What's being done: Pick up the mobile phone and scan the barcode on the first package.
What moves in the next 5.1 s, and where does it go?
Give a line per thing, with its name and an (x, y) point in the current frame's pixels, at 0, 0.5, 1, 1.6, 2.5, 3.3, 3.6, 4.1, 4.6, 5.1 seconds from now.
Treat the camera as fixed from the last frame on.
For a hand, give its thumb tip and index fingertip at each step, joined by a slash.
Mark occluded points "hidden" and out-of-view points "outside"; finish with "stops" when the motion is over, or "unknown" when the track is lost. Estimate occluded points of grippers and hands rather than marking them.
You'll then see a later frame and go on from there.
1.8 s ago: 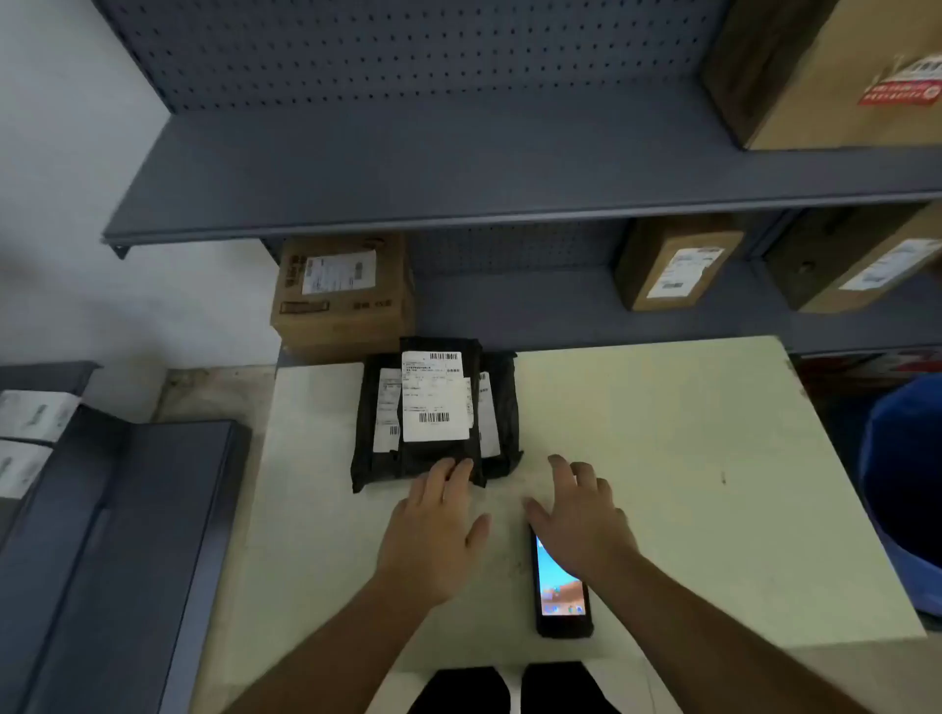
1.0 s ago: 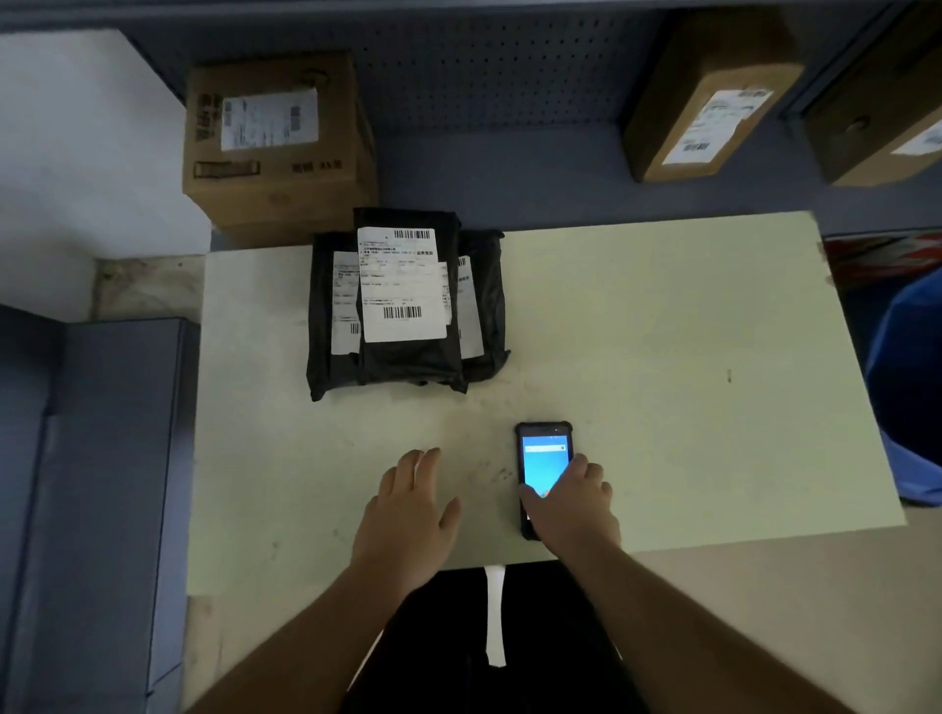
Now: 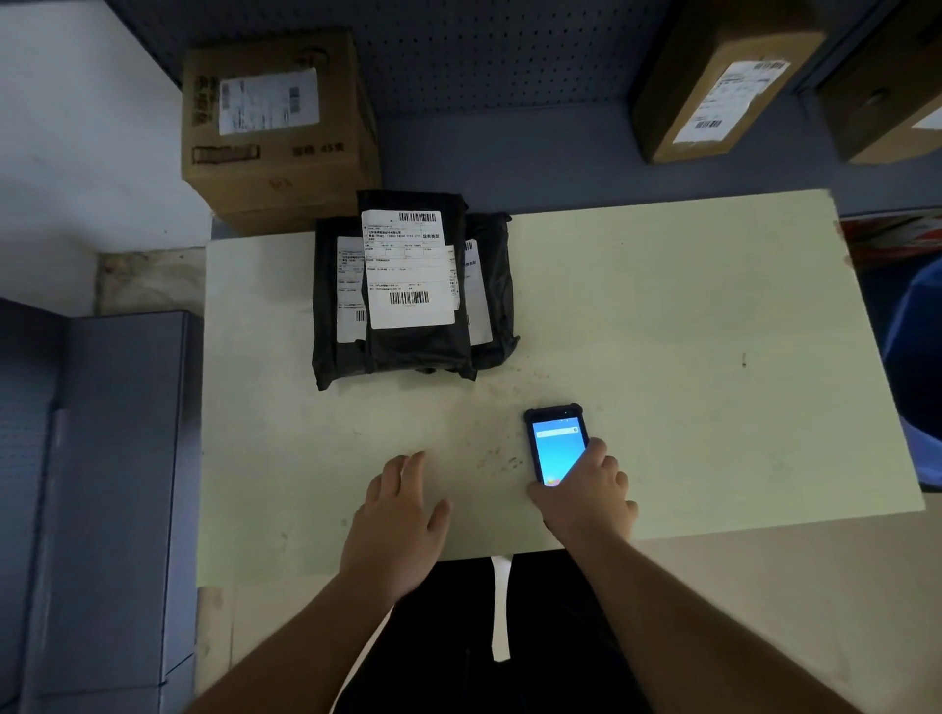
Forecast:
black mobile phone: (562, 464) (570, 469) (571, 449) (584, 454) (550, 419) (543, 431) (543, 433) (577, 421) (685, 400) (787, 394)
black package with white label: (415, 281) (415, 281) (415, 281) (419, 279) (431, 287) (430, 306) (432, 308) (462, 302) (567, 289) (650, 286)
left hand: (445, 494)/(420, 447) (406, 406)/(367, 382) (394, 335)/(369, 343) (426, 327)/(410, 332) (444, 382)/(428, 355) (449, 402)/(426, 373) (447, 406)/(423, 375) (474, 397)/(454, 367) (575, 374)/(563, 355) (665, 355)/(653, 348)
right hand: (533, 483)/(586, 449) (545, 494)/(591, 459) (547, 479)/(586, 441) (563, 483)/(599, 446) (523, 450)/(560, 412) (509, 464)/(552, 423) (515, 469)/(553, 423) (556, 455)/(588, 409) (671, 429)/(698, 392) (769, 425)/(804, 385)

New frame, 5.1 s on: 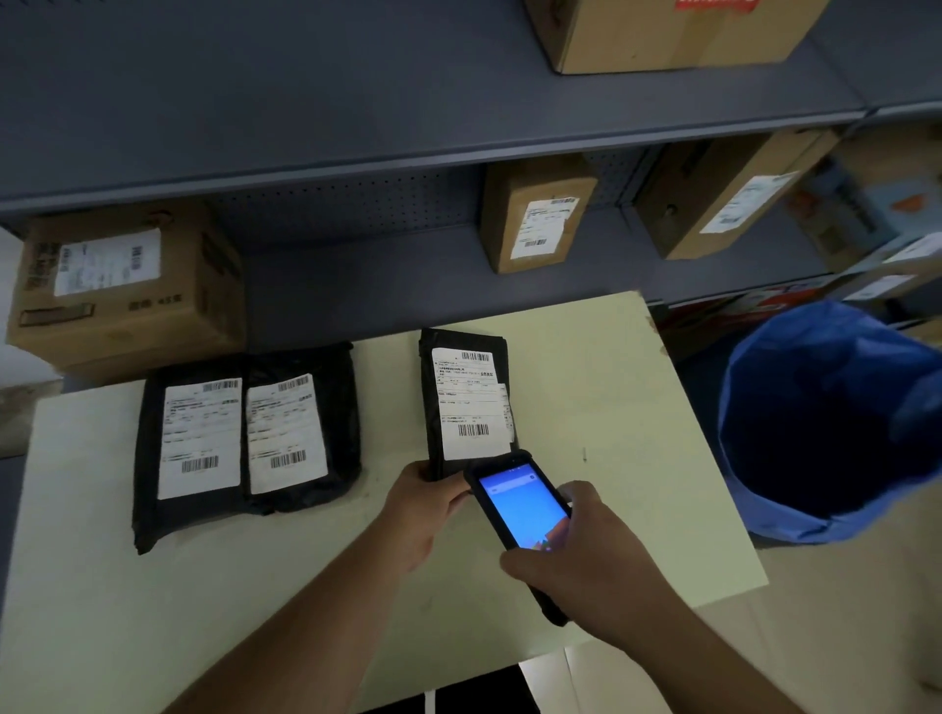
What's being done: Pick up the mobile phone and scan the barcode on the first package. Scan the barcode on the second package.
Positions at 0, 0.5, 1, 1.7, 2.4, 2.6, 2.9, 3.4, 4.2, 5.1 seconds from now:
black mobile phone: (534, 527) (586, 504) (627, 479) (570, 476) (398, 525) (349, 538) (289, 549) (230, 549) (254, 540) (229, 560)
black package with white label: (471, 403) (527, 383) (563, 361) stops
black package with white label: (191, 448) (191, 448) (191, 448) (191, 448) (191, 448) (191, 448) (191, 448) (191, 448) (209, 436) (204, 449)
left hand: (482, 474)/(478, 464) (536, 431)/(517, 427) (575, 424)/(555, 414) (510, 431)/(498, 419) (368, 473)/(353, 451) (310, 484)/(298, 459) (233, 495)/(218, 473) (160, 497)/(117, 494) (231, 483)/(171, 494) (190, 519)/(182, 511)
right hand: (515, 563)/(550, 514) (563, 528)/(595, 483) (602, 497)/(640, 465) (545, 501)/(580, 472) (370, 571)/(416, 515) (317, 584)/(370, 522) (254, 596)/(307, 532) (197, 598)/(254, 531) (206, 587)/(284, 518) (191, 615)/(251, 543)

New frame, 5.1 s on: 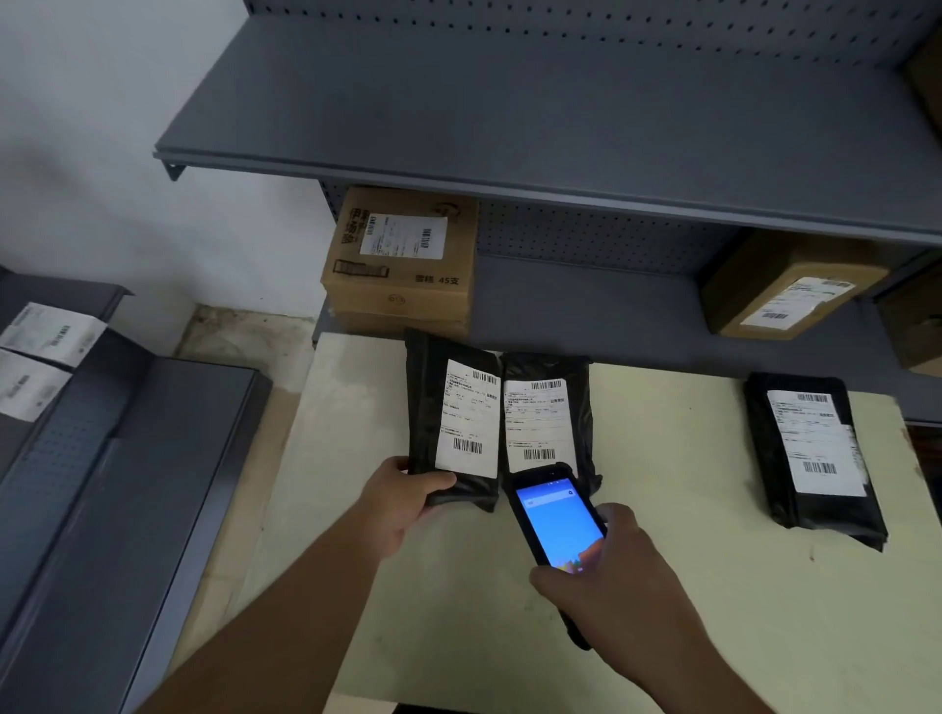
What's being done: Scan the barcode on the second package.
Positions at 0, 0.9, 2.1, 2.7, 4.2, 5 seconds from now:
black mobile phone: (567, 542) (536, 569) (605, 558) (758, 578) (919, 604) (786, 575)
black package with white label: (458, 421) (449, 410) (509, 407) (633, 423) (737, 438) (737, 445)
left hand: (452, 482)/(432, 470) (446, 504)/(425, 460) (507, 492)/(488, 457) (632, 500)/(621, 484) (743, 492)/(716, 470) (657, 481)/(640, 454)
right hand: (539, 581)/(578, 532) (509, 592)/(548, 550) (577, 583)/(613, 552) (735, 604)/(761, 570) (902, 607)/(911, 578) (767, 592)/(783, 557)

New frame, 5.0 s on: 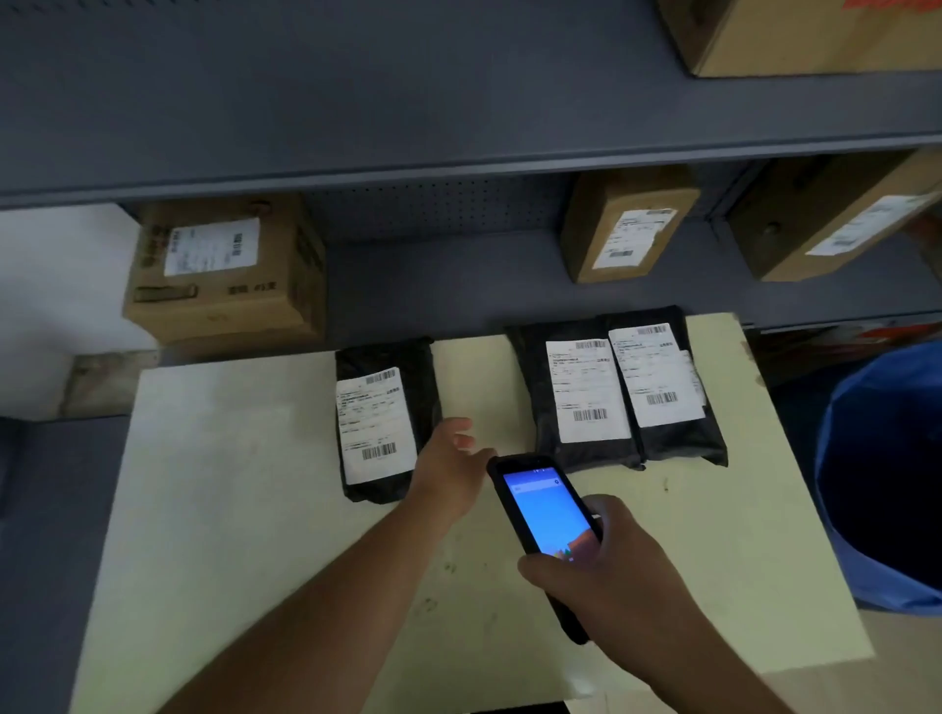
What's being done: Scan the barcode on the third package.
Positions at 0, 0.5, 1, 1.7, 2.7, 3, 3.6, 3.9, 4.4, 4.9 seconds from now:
black mobile phone: (556, 534) (444, 546) (414, 544) (449, 542) (425, 575) (390, 598) (360, 608) (366, 604) (447, 589) (596, 568)
black package with white label: (387, 420) (387, 420) (382, 418) (395, 411) (383, 437) (365, 442) (346, 447) (348, 443) (437, 426) (552, 406)
left hand: (486, 453)/(473, 429) (379, 459)/(365, 440) (382, 465)/(345, 459) (420, 461)/(357, 460) (379, 505)/(359, 481) (360, 519)/(335, 490) (342, 523)/(316, 495) (346, 521)/(321, 495) (437, 503)/(411, 476) (552, 480)/(527, 457)
right hand: (526, 560)/(565, 513) (410, 576)/(460, 510) (381, 578)/(429, 524) (421, 568)/(466, 516) (393, 608)/(437, 565) (351, 626)/(406, 595) (321, 637)/(376, 605) (330, 636)/(381, 599) (417, 616)/(458, 573) (567, 582)/(605, 543)

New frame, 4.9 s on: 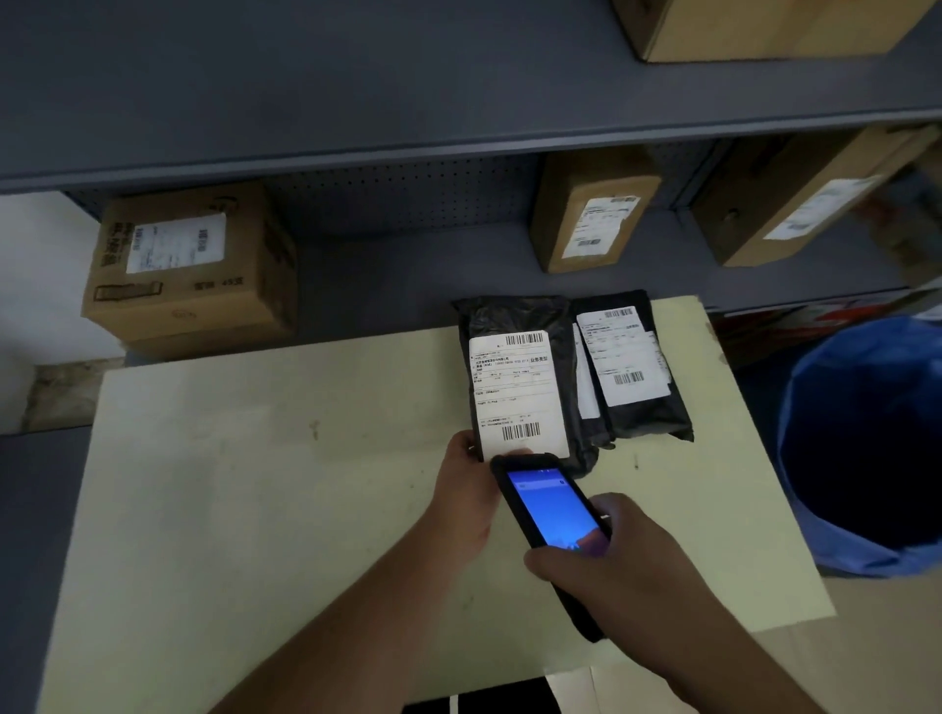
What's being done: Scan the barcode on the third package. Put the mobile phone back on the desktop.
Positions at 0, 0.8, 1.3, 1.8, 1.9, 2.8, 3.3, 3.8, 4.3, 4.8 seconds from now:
black mobile phone: (564, 533) (705, 506) (701, 503) (588, 497) (561, 500) (429, 563) (435, 596) (440, 592) (438, 595) (432, 601)
black package with white label: (524, 387) (610, 364) stops
left hand: (525, 459)/(501, 439) (632, 416)/(597, 398) (619, 414)/(599, 404) (533, 421)/(510, 416) (503, 424)/(483, 420) (347, 521)/(332, 512) (359, 565)/(347, 549) (351, 581)/(340, 564) (349, 602)/(342, 578) (345, 596)/(338, 570)
right hand: (535, 546)/(573, 510) (671, 524)/(697, 511) (666, 518)/(695, 500) (562, 522)/(592, 501) (536, 526)/(567, 505) (403, 587)/(450, 561) (413, 613)/(460, 587) (414, 613)/(469, 578) (408, 613)/(470, 575) (412, 566)/(466, 533)

